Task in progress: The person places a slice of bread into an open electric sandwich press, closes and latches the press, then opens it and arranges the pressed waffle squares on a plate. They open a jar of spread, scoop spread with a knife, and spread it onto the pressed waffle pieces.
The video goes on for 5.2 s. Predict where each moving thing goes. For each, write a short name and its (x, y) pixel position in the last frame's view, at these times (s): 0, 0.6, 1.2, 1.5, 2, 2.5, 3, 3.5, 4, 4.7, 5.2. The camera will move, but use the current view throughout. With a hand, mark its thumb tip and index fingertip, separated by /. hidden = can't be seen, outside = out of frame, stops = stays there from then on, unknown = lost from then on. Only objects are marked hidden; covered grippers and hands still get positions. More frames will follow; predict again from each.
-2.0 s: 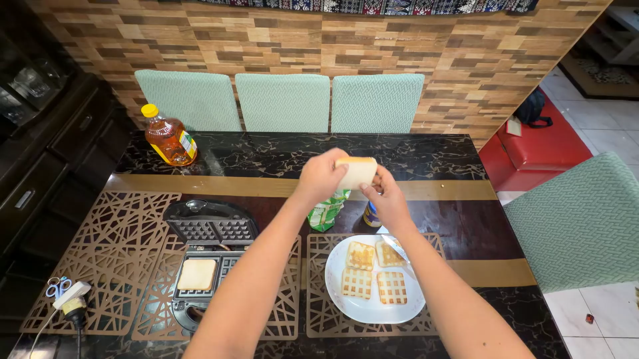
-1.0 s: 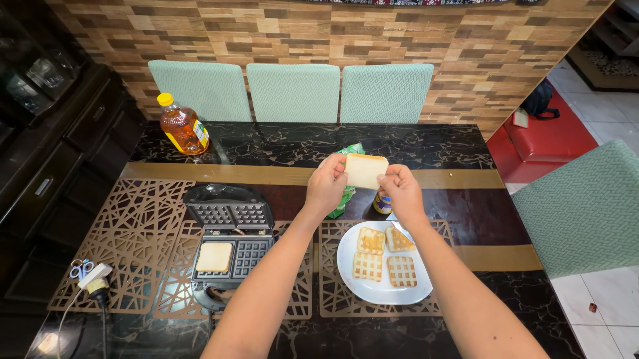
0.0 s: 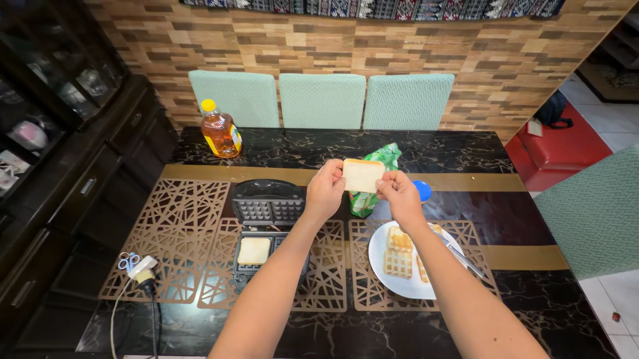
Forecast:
slice of white bread: (362, 176) (329, 177) (302, 178) (291, 180) (285, 188) (285, 199) (287, 205) (287, 215) (288, 224) (287, 231) (286, 232)
left hand: (343, 179)/(344, 168) (310, 180)/(310, 169) (285, 181)/(286, 169) (274, 182)/(276, 170) (268, 191)/(270, 181) (270, 202)/(271, 192) (271, 211)/(273, 201) (273, 219)/(273, 209) (274, 229)/(273, 220) (273, 236)/(272, 227) (272, 240)/(271, 228)
right hand: (379, 182)/(380, 178) (348, 183)/(350, 180) (324, 184)/(326, 182) (315, 184)/(316, 182) (309, 193)/(310, 192) (306, 203)/(307, 204) (306, 210)/(307, 211) (305, 220)/(307, 220) (305, 230)/(305, 230) (301, 237)/(301, 237) (299, 237)/(299, 237)

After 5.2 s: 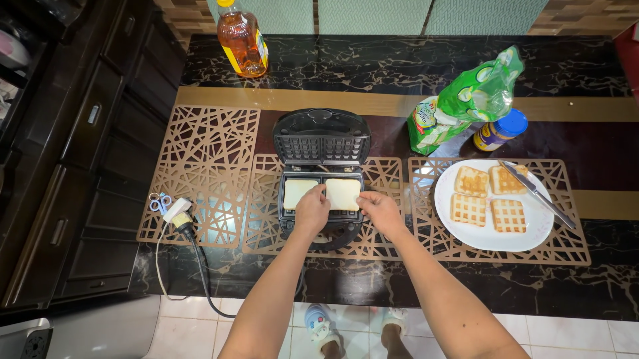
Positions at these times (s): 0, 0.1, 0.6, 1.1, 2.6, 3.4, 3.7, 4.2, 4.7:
left hand: (325, 201)/(323, 186) (325, 201)/(322, 186) (323, 200)/(322, 186) (322, 201)/(321, 186) (328, 205)/(335, 197) (327, 190)/(330, 181) (326, 164)/(327, 146) (321, 129)/(321, 106) (324, 137)/(319, 125)
right hand: (358, 200)/(356, 198) (358, 200)/(357, 198) (357, 199)/(354, 198) (355, 200)/(354, 198) (355, 205)/(351, 195) (357, 194)/(355, 185) (355, 167)/(355, 159) (355, 127)/(353, 111) (352, 137)/(354, 125)

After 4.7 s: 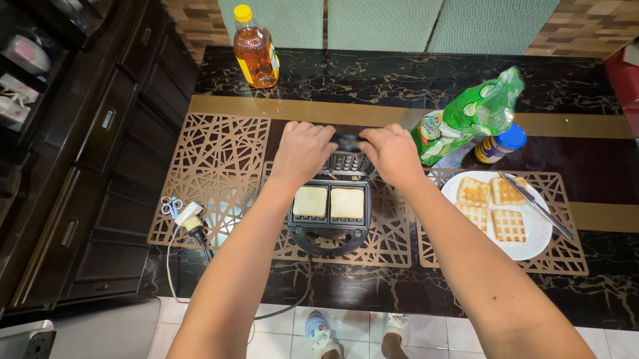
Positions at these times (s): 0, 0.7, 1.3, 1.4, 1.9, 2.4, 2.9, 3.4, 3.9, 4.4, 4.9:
black electric sandwich press: (330, 190) (335, 209) (334, 215) (335, 218) (332, 213) (331, 213) (333, 214) (333, 213) stops
left hand: (334, 146)/(330, 134) (335, 216)/(331, 197) (332, 259)/(333, 244) (332, 265)/(332, 255) (329, 264)/(329, 256) (328, 264)/(328, 257) (329, 264)/(328, 258) (329, 261)/(329, 257) (328, 264)/(329, 258) (329, 263)/(330, 254) (331, 262)/(333, 253)
right hand: (361, 146)/(363, 136) (361, 207)/(360, 191) (348, 253)/(342, 235) (348, 262)/(341, 244) (345, 261)/(339, 244) stops

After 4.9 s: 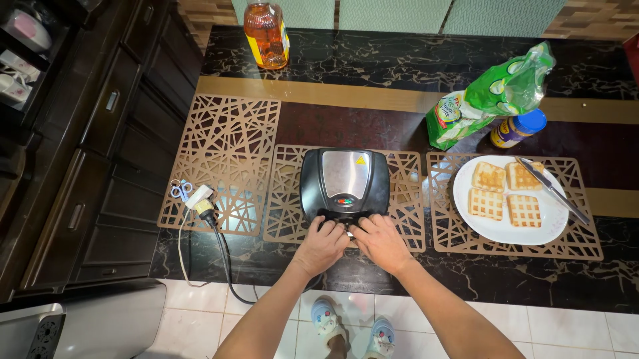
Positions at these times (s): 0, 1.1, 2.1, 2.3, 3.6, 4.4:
left hand: (342, 245)/(344, 236) (342, 245)/(342, 237) (341, 244)/(340, 237) (341, 243)/(340, 237) (342, 247)/(343, 233) (335, 233)/(341, 246)
right hand: (356, 240)/(351, 226) (356, 241)/(350, 226) (357, 243)/(358, 228) (365, 240)/(362, 248) (359, 234)/(357, 242) (358, 235)/(357, 244)

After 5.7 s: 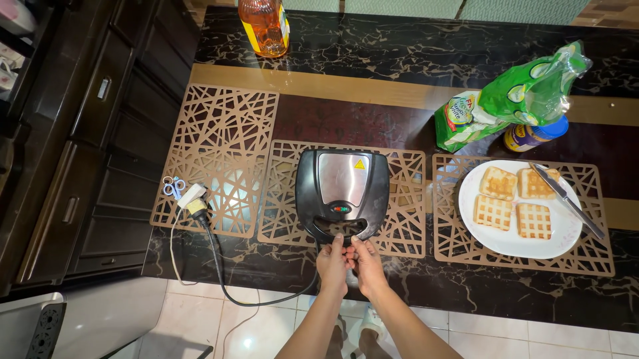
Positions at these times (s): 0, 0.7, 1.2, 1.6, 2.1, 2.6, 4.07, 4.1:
left hand: (338, 235)/(341, 249) (335, 239)/(341, 253) (336, 242)/(345, 253) (337, 230)/(345, 244) (338, 231)/(344, 245) (340, 231)/(346, 251) (348, 226)/(340, 224) (349, 225)/(340, 220)
right hand: (355, 238)/(355, 246) (355, 233)/(355, 244) (353, 233)/(354, 245) (354, 233)/(353, 245) (353, 234)/(354, 245) (355, 233)/(355, 247) (361, 230)/(372, 225) (360, 228)/(372, 220)

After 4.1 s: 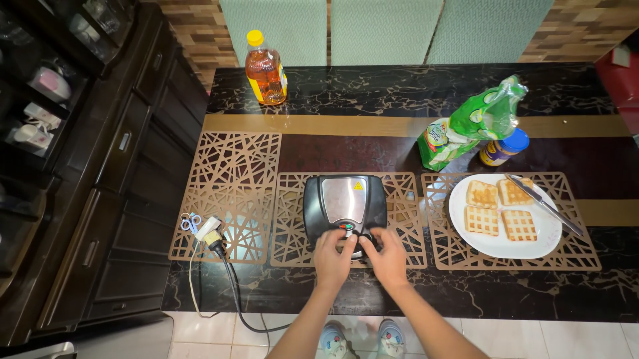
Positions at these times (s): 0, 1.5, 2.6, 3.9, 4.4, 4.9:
left hand: (353, 238)/(344, 235) (367, 203)/(347, 171) (487, 210)/(460, 175) (515, 204)/(486, 171) (522, 207)/(494, 173) (525, 210)/(499, 177)
right hand: (363, 241)/(373, 234) (367, 206)/(380, 173) (485, 210)/(495, 174) (510, 205)/(519, 169) (517, 209)/(528, 171) (522, 211)/(532, 175)

